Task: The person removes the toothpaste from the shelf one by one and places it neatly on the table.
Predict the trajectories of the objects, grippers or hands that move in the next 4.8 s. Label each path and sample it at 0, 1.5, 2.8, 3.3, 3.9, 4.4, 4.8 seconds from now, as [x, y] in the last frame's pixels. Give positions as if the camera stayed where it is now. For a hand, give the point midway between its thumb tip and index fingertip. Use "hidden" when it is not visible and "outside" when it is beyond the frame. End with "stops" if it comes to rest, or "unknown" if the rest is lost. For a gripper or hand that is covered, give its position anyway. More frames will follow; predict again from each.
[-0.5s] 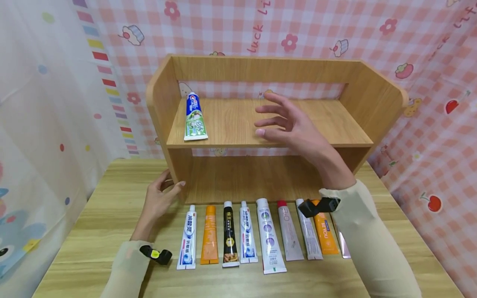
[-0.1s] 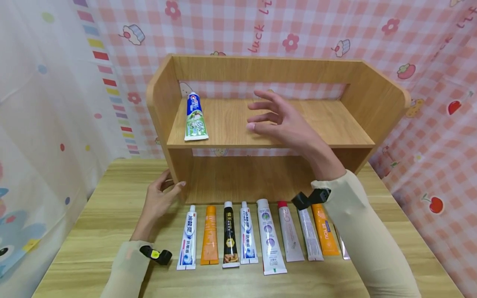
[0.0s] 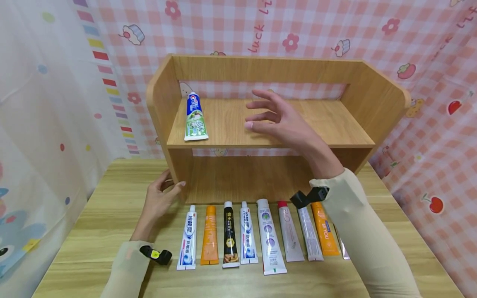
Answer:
blue and green Crest toothpaste tube: [195, 117] [195, 117] [193, 116] [195, 113] [201, 113] [213, 117] [226, 122]
right hand: [247, 110] [201, 112] [195, 119] [197, 117] [203, 117] [213, 121] [224, 127]

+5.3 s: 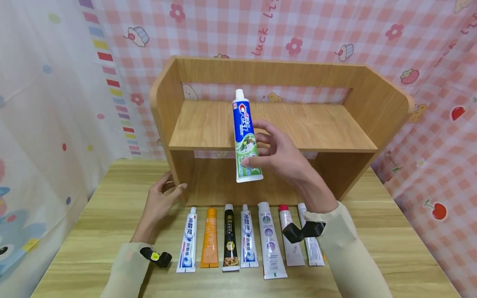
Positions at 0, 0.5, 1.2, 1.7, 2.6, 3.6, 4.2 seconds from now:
blue and green Crest toothpaste tube: [245, 138] [265, 158] [288, 175] [309, 188] [342, 214] [366, 231] [362, 231]
right hand: [243, 142] [262, 161] [284, 177] [304, 189] [336, 213] [357, 227] [356, 227]

